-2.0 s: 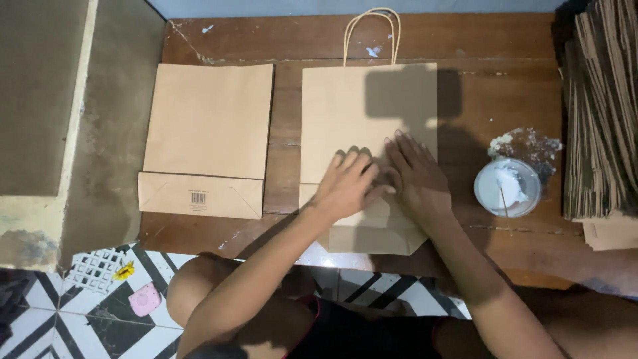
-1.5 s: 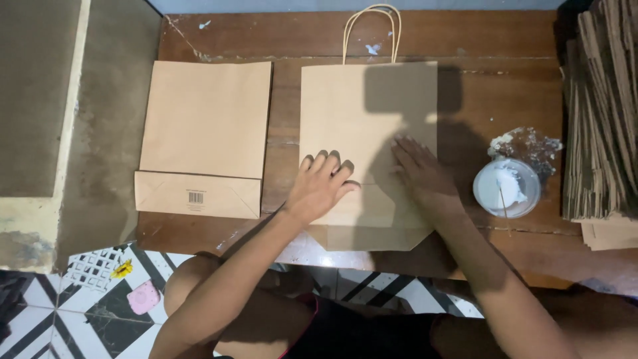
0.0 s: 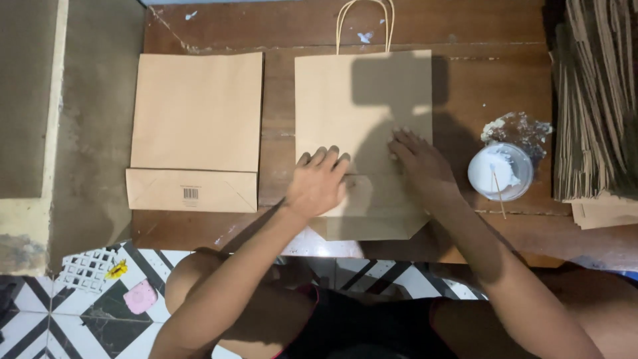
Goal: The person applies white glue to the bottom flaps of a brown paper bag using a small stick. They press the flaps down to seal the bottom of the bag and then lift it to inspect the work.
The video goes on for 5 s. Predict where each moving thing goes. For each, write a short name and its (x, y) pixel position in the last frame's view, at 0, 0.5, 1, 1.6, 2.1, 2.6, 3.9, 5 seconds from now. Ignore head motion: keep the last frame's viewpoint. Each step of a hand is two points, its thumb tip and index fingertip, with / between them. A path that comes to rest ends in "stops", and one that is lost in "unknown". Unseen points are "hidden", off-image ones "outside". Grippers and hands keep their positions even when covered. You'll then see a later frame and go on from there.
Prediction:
brown paper bag with handles: (365, 146) (363, 146) (366, 144) (364, 145) (367, 148) (365, 153) (380, 153) (457, 239)
left hand: (347, 175)/(341, 166) (359, 177)/(343, 167) (343, 172)/(334, 161) (353, 181)/(345, 157) (325, 176)/(315, 168) (316, 213)/(308, 183) (297, 210)/(300, 188) (373, 295)/(369, 317)
right hand: (403, 161)/(390, 143) (375, 168)/(387, 143) (395, 166)/(392, 146) (383, 165)/(390, 147) (413, 176)/(401, 154) (403, 245)/(420, 212) (452, 221)/(441, 215) (560, 318)/(588, 255)

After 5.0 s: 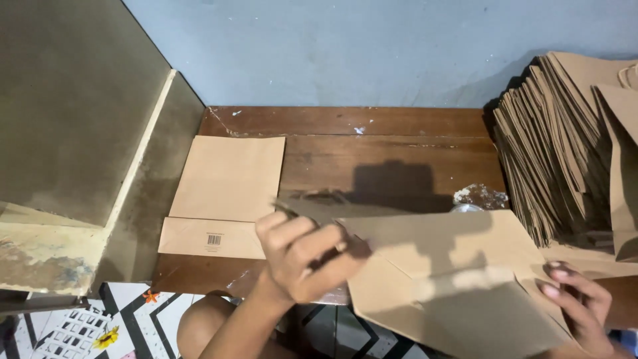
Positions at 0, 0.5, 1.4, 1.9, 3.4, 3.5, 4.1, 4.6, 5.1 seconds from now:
brown paper bag with handles: (429, 254) (422, 261) (394, 267) (391, 267) (366, 187) (355, 189) (353, 207) stops
left hand: (362, 242)/(359, 249) (360, 238)/(355, 238) (317, 236)/(318, 248) (310, 255)/(318, 271) (274, 202)/(300, 202) (285, 207)/(297, 200) (319, 259)/(320, 250) (325, 266)/(330, 256) (327, 252)/(331, 246)
right hand: (541, 353)/(548, 289) (540, 322)/(540, 300) (530, 324)/(527, 288) (508, 308)/(504, 272) (461, 253)/(454, 235) (424, 261)/(420, 243) (397, 285)/(394, 246) (397, 288)/(396, 244) (478, 291)/(474, 253)

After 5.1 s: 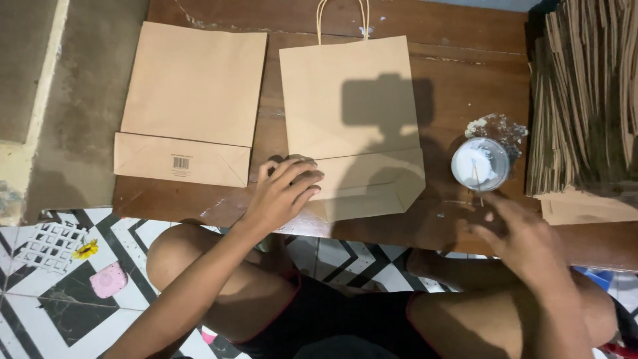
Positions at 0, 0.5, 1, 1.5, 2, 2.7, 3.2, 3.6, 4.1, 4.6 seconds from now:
brown paper bag with handles: (352, 131) (350, 134) (351, 134) (355, 130) (363, 127) (368, 123) (361, 117) (355, 121) (337, 136) (333, 131)
thin wooden glue stick: (477, 183) (485, 178) (479, 182) (512, 179) (509, 181) (514, 184) (514, 186) (516, 183) (525, 183) (509, 183)
left hand: (315, 186)/(320, 179) (327, 193)/(317, 192) (337, 194)/(333, 185) (312, 216)/(324, 188) (292, 190)/(336, 183) (319, 181)/(331, 181) (362, 166)/(368, 160) (350, 173)/(351, 171) (304, 194)/(294, 177) (305, 181)/(295, 168)
right hand: (475, 234)/(480, 194) (485, 199)/(481, 191) (473, 208)/(471, 192) (516, 192)/(525, 182) (519, 187)/(522, 180) (520, 190)/(526, 182) (525, 190)/(530, 182) (542, 190)/(547, 188) (543, 192)/(548, 186) (514, 193)/(521, 185)

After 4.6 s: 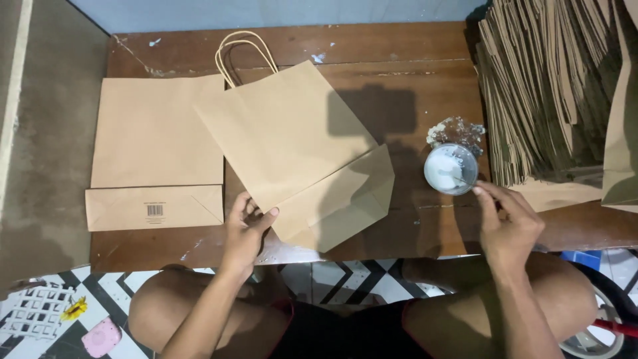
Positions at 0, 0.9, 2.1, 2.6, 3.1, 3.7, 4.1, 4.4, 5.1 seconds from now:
brown paper bag with handles: (297, 158) (298, 130) (283, 144) (283, 138) stops
thin wooden glue stick: (468, 183) (488, 174) (385, 196) (378, 197) (381, 201) (378, 217) (374, 208) (367, 222) (384, 207)
left hand: (276, 210)/(266, 198) (293, 200)/(290, 194) (320, 236)/(330, 218) (317, 233)/(328, 218) (325, 233)/(327, 219) (330, 234)/(327, 215) stops
right hand: (476, 192)/(481, 184) (516, 179)/(516, 180) (398, 198)/(405, 192) (384, 203)/(383, 197) (376, 238)/(375, 233) (391, 240)/(399, 226) (388, 221)/(386, 221) (374, 239)/(371, 227) (392, 221)/(398, 218)

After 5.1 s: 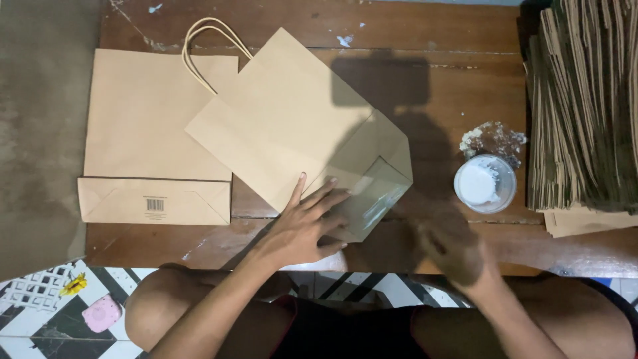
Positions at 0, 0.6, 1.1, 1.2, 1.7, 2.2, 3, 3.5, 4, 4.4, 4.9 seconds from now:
thin wooden glue stick: (405, 218) (413, 208) (391, 230) (374, 249) (401, 212) (385, 242) (400, 224) (418, 200) (422, 197) (420, 200) (415, 207)
right hand: (413, 235)/(420, 231) (437, 222)/(438, 232) (409, 268)/(406, 243) (390, 262)/(388, 263) (422, 233)/(422, 238) (402, 255)/(397, 251) (419, 235)/(422, 239) (420, 218)/(432, 217) (440, 210)/(439, 213) (441, 215)/(441, 217) (435, 224)/(433, 224)

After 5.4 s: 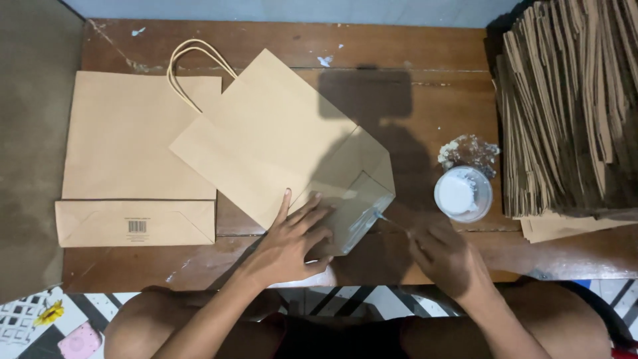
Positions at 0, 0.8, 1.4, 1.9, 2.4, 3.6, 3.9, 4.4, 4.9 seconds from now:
brown paper bag with handles: (285, 155) (283, 154) (283, 155) (284, 155) (282, 156) (297, 174) stops
thin wooden glue stick: (395, 224) (393, 221) (387, 236) (391, 227) (401, 223) (504, 209) (435, 222) (386, 243) (383, 247)
left hand: (330, 260)/(325, 246) (325, 260)/(324, 245) (325, 261)/(323, 246) (331, 260)/(327, 241) (334, 259)/(327, 237) (311, 244)/(324, 230) (292, 240)/(311, 233) (314, 236)/(303, 229) (327, 243)/(314, 215)
right hand: (414, 240)/(414, 242) (412, 233)/(410, 238) (405, 241)/(406, 257) (399, 244)/(411, 246) (415, 241)/(418, 236) (535, 225)/(522, 219) (464, 233)/(455, 228) (404, 241)/(398, 233) (403, 252)/(398, 248)

